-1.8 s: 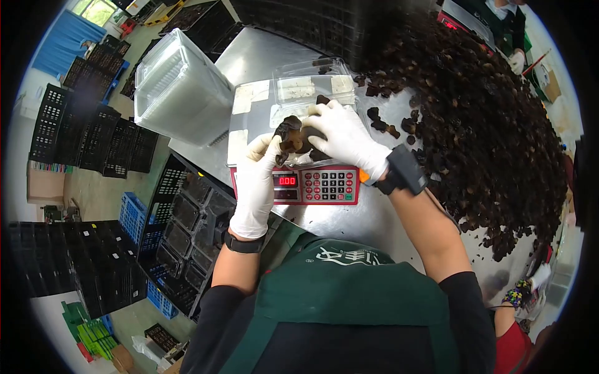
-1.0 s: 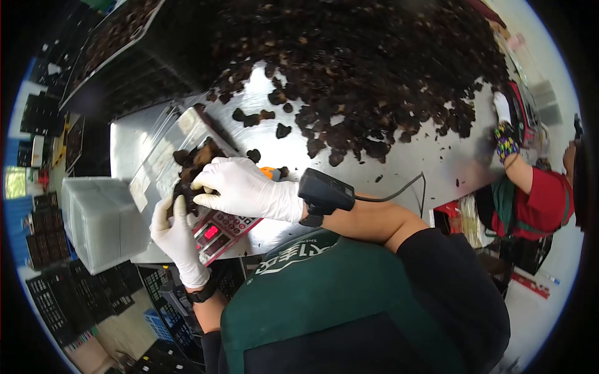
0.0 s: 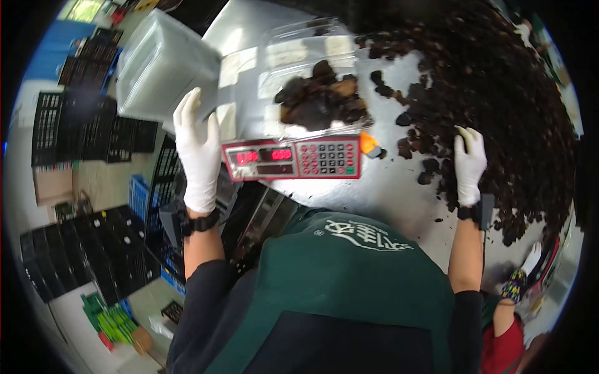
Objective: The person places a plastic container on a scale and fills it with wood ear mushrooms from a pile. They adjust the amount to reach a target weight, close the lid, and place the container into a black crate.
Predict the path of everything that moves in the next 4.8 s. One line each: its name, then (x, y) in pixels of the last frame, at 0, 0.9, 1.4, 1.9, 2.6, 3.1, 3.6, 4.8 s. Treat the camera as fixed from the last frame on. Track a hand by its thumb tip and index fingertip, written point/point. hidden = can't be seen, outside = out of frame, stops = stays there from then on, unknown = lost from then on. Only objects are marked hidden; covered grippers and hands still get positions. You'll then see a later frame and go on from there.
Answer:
left hand: (209, 117)/(199, 90) (291, 125)/(287, 98) (229, 98)/(224, 76) (326, 91)/(338, 77) (390, 202)/(404, 183) (290, 83)/(299, 60) (271, 71)/(272, 49) (261, 46)/(253, 33)
right hand: (460, 136)/(461, 128) (308, 83)/(301, 68) (438, 138)/(432, 133) (437, 169)/(433, 164) (414, 197)/(394, 201) (451, 229)/(452, 226) (360, 107)/(358, 99) (462, 246)/(457, 260)

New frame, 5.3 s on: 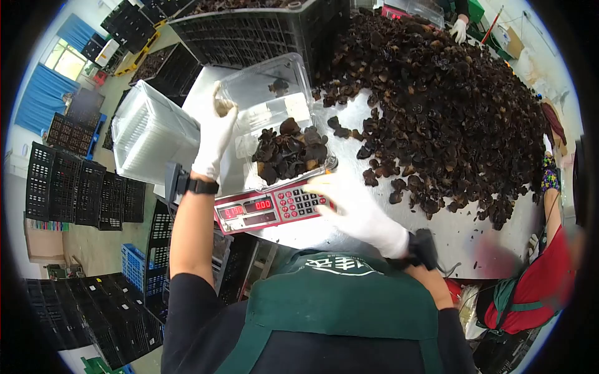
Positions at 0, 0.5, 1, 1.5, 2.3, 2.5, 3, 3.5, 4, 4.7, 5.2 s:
clear plastic clamshell container: (279, 126) (289, 149) (288, 147) (297, 163) (185, 298) (205, 304) hidden hidden hidden hidden hidden
clear plastic clamshell container: hidden hidden hidden hidden hidden hidden hidden (114, 124) (287, 134) (293, 131) (282, 134)
left hand: (235, 108)/(219, 84) (265, 191)/(269, 157) (259, 184)/(246, 158) (272, 207)/(251, 173) (178, 311)/(177, 308) (206, 317)/(207, 321) (137, 169)/(116, 151) (113, 126)/(114, 123) (287, 193)/(294, 173) (282, 187)/(289, 169) (253, 179)/(262, 160)
right hand: (323, 208)/(311, 190) (323, 189)/(314, 184) (334, 150)/(326, 144) (342, 181)/(337, 162) (348, 206)/(340, 198) (369, 205)/(361, 199) (404, 215)/(398, 205) (427, 232)/(442, 214) (415, 190)/(419, 180) (434, 145)/(440, 130) (452, 123)/(449, 123)

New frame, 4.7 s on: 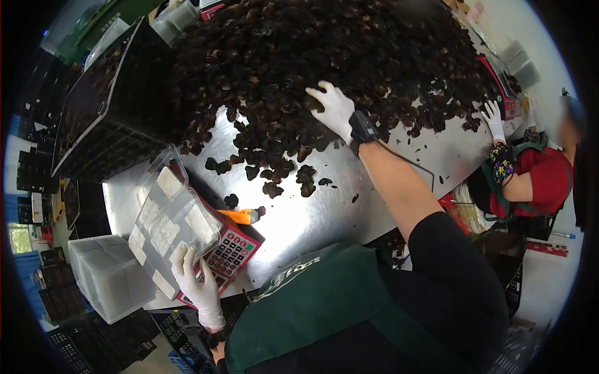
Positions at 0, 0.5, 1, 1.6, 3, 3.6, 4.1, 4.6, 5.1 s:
handful of wood ear mushrooms: hidden (326, 86) (187, 186) (187, 230) (189, 222) (192, 220) (185, 225) stops
left hand: (200, 262)/(191, 248) (177, 271)/(170, 254) (182, 267)/(157, 256) (175, 254)/(159, 247) (169, 178)/(167, 167) (189, 235)/(183, 227) (169, 240)/(167, 234) (175, 252)/(162, 236) (168, 264)/(154, 252)
right hand: (312, 111)/(308, 91) (306, 82)/(305, 84) (150, 209)/(153, 207) (160, 231)/(155, 224) (438, 202)/(447, 211) (389, 169)/(391, 167) (347, 164)/(349, 134) (291, 128)/(285, 102) (305, 93)/(304, 94)

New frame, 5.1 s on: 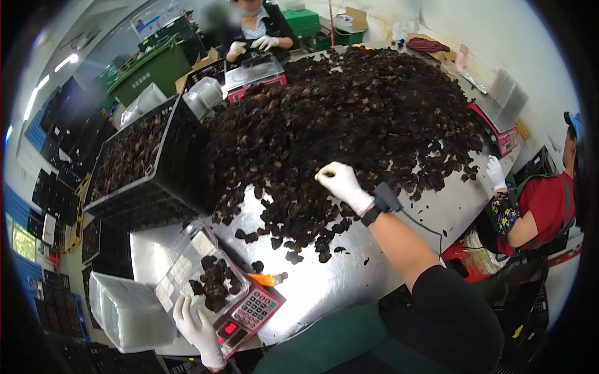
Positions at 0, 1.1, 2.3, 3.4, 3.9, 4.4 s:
handful of wood ear mushrooms: (329, 182) (202, 285) (211, 287) hidden hidden hidden
handful of wood ear mushrooms: hidden hidden (246, 246) (214, 286) (212, 287) (216, 280)
left hand: (197, 310)/(187, 298) (188, 334)/(172, 323) (201, 302)/(189, 288) (202, 302)/(199, 300) (194, 298)/(190, 290) (205, 285)/(202, 281)
right hand: (319, 176)/(319, 176) (208, 297)/(182, 279) (240, 235)/(239, 238) (206, 266)/(201, 260) (208, 268)/(202, 261) (208, 253)/(210, 248)

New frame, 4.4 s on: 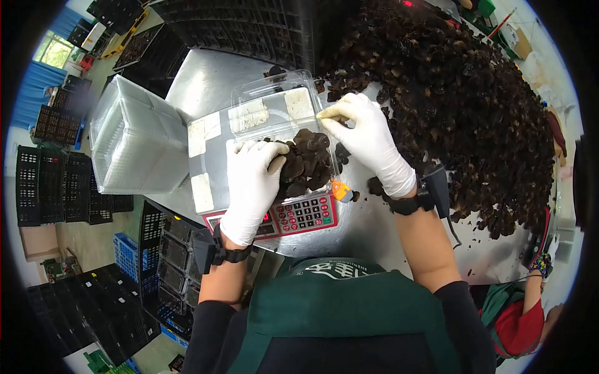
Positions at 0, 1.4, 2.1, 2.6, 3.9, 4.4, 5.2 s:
handful of wood ear mushrooms: (301, 161) (302, 181) hidden hidden hidden hidden hidden
wood ear mushroom piece: hidden (377, 246) (430, 271) hidden hidden hidden hidden
wood ear mushroom piece: hidden hidden hidden hidden (417, 244) (356, 250) hidden
left hand: (282, 159)/(284, 153) (367, 240)/(381, 230) (403, 221)/(406, 217) (402, 287)/(415, 269) (417, 246)/(426, 236) (363, 249)/(366, 248) (381, 244)/(382, 244)
right hand: (321, 124)/(325, 120) (376, 262)/(382, 254) (424, 282)/(429, 278) (455, 289)/(462, 284) (428, 249)/(427, 244) (408, 207)/(418, 186) (388, 248)/(387, 237)

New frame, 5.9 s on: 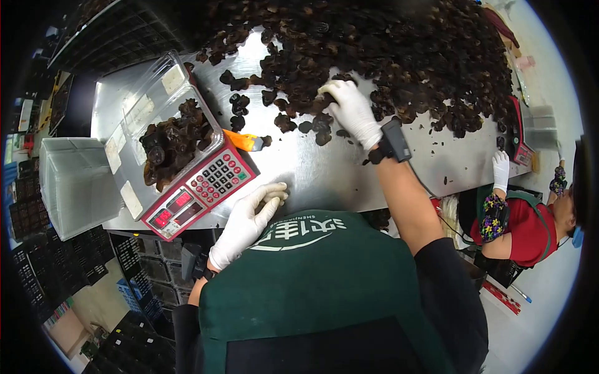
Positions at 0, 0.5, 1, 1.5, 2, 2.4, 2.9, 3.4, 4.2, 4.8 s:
clear plastic clamshell container: (170, 126) (170, 126) (170, 126) (170, 126) (170, 126) (170, 126) (183, 113) (184, 123) (178, 201) (202, 322)
wood ear mushroom piece: hidden hidden hidden hidden hidden (244, 88) (204, 84) hidden hidden hidden
left hand: (277, 202)/(283, 189) (242, 218)/(247, 204) (154, 190)/(127, 163) (172, 161)/(142, 128) (152, 169)/(149, 164) (94, 182)/(97, 173) (132, 113)/(116, 105) (131, 187)/(127, 158) (167, 270)/(150, 251) (203, 333)/(206, 324)
right hand: (334, 105)/(325, 92) (324, 131)/(309, 118) (174, 139)/(148, 125) (275, 65)/(267, 47) (328, 124)/(321, 116) (258, 94)/(255, 84) (213, 82)/(208, 76) (216, 103)/(211, 90) (193, 213)/(182, 185) (251, 167)/(246, 152)

